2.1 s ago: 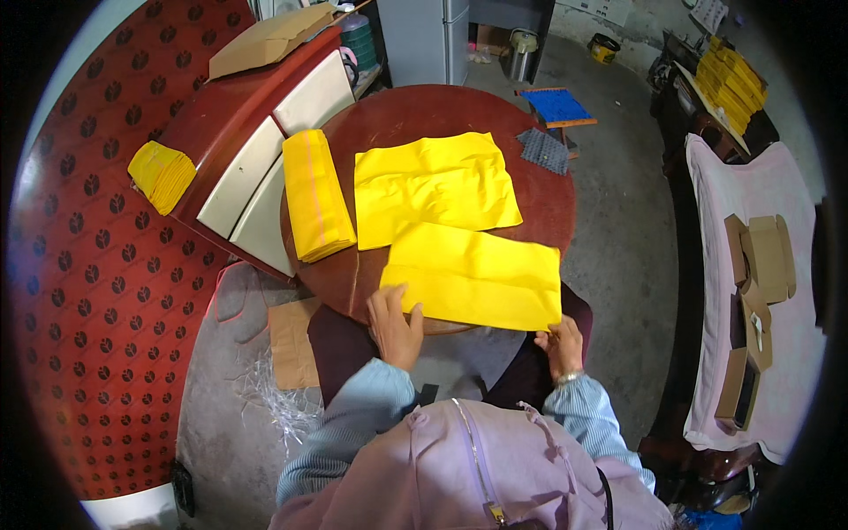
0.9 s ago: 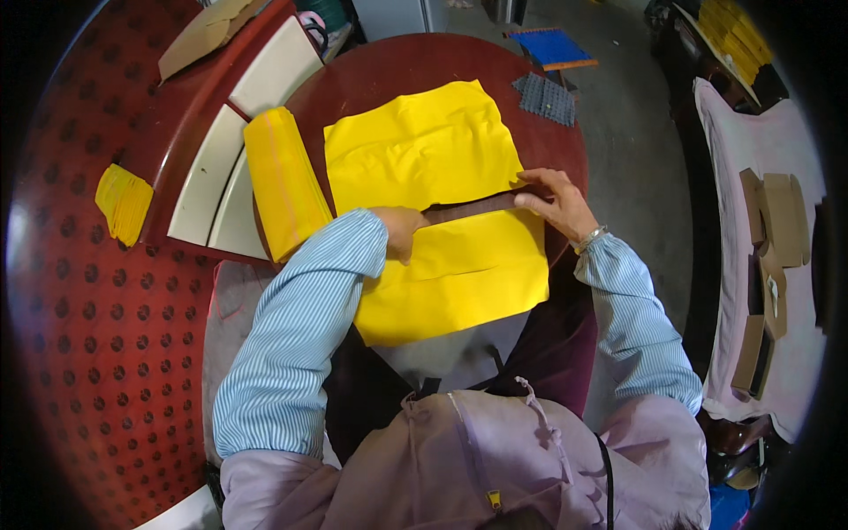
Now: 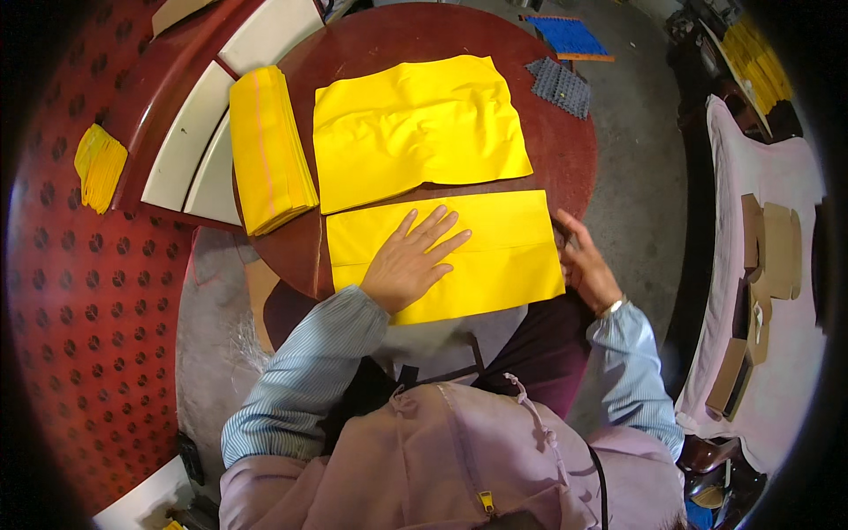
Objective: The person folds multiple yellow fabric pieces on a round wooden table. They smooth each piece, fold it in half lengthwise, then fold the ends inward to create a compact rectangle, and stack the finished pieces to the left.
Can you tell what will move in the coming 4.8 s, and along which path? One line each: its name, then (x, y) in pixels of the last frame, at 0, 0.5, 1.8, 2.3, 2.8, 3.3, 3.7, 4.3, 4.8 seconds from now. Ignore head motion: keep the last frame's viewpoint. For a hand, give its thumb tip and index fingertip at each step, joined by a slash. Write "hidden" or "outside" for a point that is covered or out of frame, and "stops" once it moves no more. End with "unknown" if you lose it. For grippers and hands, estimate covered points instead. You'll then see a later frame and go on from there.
yellow fabric piece with lengthwise crease: (448, 256) (445, 256) (440, 233) stops
left hand: (448, 270)/(467, 232) (451, 272)/(470, 236) (351, 271)/(321, 250) (347, 272)/(318, 251) (347, 271)/(319, 253) (349, 262)/(330, 259) (351, 254)/(335, 262) (368, 256)/(369, 229) unknown
right hand: (562, 243)/(558, 214) (550, 252)/(537, 237) (546, 233)/(552, 222) (547, 222)/(554, 225) (546, 218)/(552, 225) (548, 215)/(554, 223) (548, 215)/(553, 219) (542, 211)/(548, 201) (483, 236)/(481, 216)

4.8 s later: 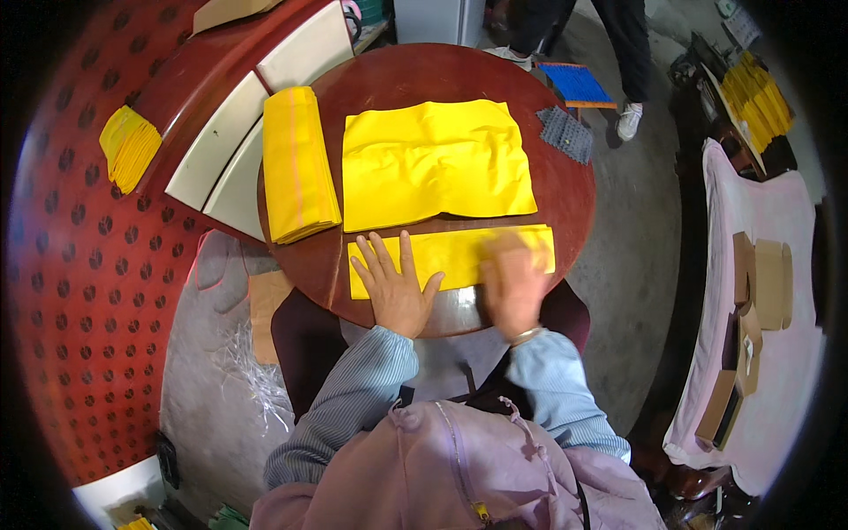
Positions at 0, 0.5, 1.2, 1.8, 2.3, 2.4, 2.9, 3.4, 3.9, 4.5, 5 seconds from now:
right hand: (489, 266)/(489, 248) (534, 254)/(540, 222) (427, 292)/(427, 260) (422, 296)/(422, 276) (440, 294)/(445, 277) (441, 292)/(444, 276) (439, 299)/(438, 286) (464, 289)/(468, 277) (508, 276)/(515, 269) (460, 286)/(451, 273) (483, 289)/(483, 280)

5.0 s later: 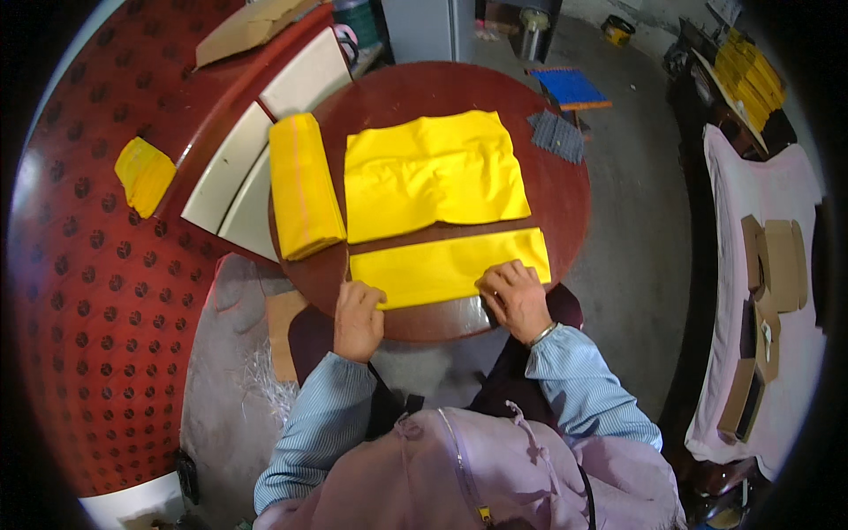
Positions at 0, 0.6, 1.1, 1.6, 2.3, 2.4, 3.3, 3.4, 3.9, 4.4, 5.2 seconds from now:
left hand: (373, 308)/(379, 299) (381, 299)/(381, 286) (389, 323)/(392, 306) (403, 318)/(403, 306) (388, 314)/(391, 303) (391, 309)/(391, 299) (403, 303)/(407, 285) (411, 308)/(426, 287) (404, 310)/(415, 296) (383, 313)/(389, 301) (397, 304)/(393, 285)
right hand: (485, 294)/(484, 285) (526, 278)/(526, 270) (418, 301)/(404, 284) (436, 305)/(429, 290) (460, 301)/(459, 290) (468, 300)/(468, 289) (531, 290)/(540, 285) (534, 289)/(541, 283) (460, 299)/(459, 286) (518, 297)/(522, 285) (532, 286)/(539, 285)

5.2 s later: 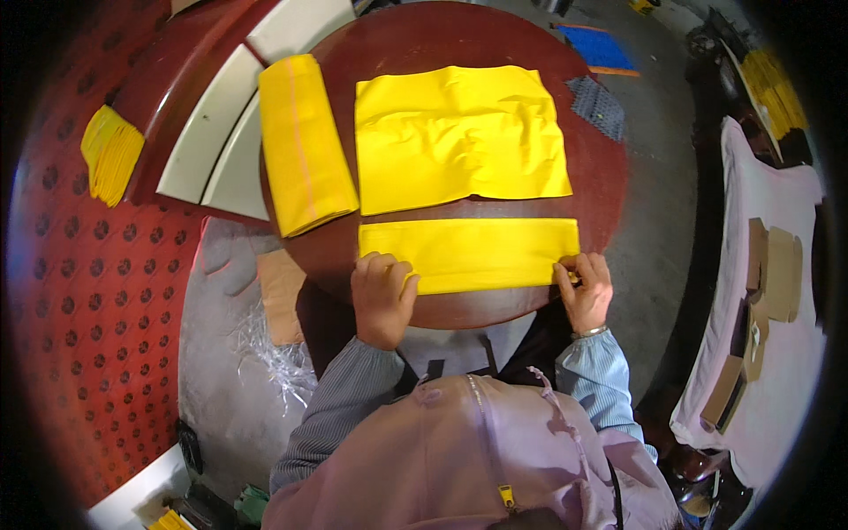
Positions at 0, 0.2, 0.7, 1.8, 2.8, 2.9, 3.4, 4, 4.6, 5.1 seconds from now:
yellow fabric piece with lengthwise crease: (470, 254) (471, 255) (472, 254) (473, 253) (470, 254) (468, 254) (464, 280) (471, 296) (343, 280) (303, 140)
left hand: (415, 281)/(413, 262) (420, 286)/(438, 262) (432, 292)/(459, 272) (462, 276)/(457, 233) (458, 282)/(419, 221) (439, 280)/(389, 221) (423, 283)/(382, 229) (437, 317)/(441, 311) (324, 269)/(316, 230) (292, 103)/(297, 98)
right hand: (560, 268)/(568, 268) (561, 270)/(566, 265) (480, 286)/(474, 267) (566, 276)/(570, 264) (514, 258)/(536, 213) (522, 256)/(543, 213) (533, 287)/(551, 256) (541, 333)/(531, 304) (464, 353)/(442, 313) (320, 194)/(327, 185)

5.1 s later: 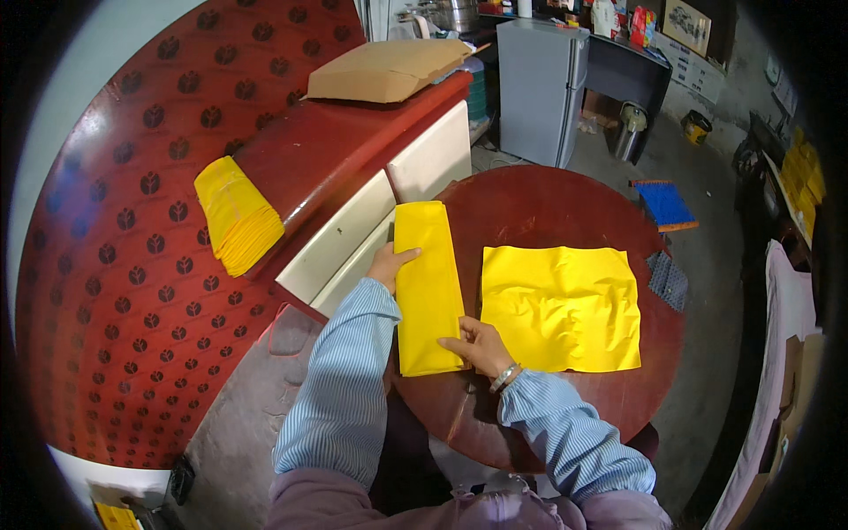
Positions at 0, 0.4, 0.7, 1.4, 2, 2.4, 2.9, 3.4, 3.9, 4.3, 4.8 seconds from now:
wrinkled yellow fabric sheets: (560, 307) (560, 307) (560, 307) (560, 307) (560, 307) (563, 307) (579, 311) stops
left hand: (420, 246)/(421, 240) (421, 251)/(416, 245) (420, 246)/(404, 236) (444, 330)/(427, 288) (571, 394)/(580, 376) (592, 369)/(598, 343) (591, 369)/(603, 363) (587, 388)/(603, 374) (598, 380)/(599, 373) (579, 377)/(585, 373) (578, 387)/(589, 375)
right hand: (437, 341)/(442, 333) (444, 350)/(451, 331) (445, 349)/(453, 330) (550, 346)/(550, 333) (657, 310)/(662, 297) (628, 342)/(632, 325) (619, 388)/(619, 377) (617, 383)/(621, 375) (618, 382)/(626, 370) (607, 397)/(611, 386) (606, 392)/(608, 384)

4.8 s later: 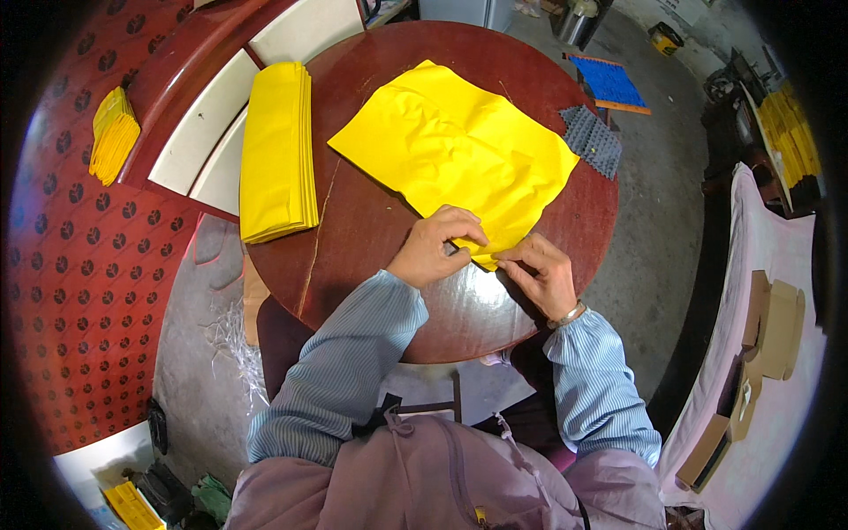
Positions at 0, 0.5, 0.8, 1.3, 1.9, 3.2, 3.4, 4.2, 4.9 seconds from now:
left hand: (466, 256)/(479, 241) (479, 249)/(478, 237) (478, 240)/(476, 231) (474, 249)/(479, 237) (475, 244)/(477, 233) (478, 242)/(476, 234) (477, 249)/(478, 237) (470, 250)/(479, 235) (479, 244)/(477, 230)

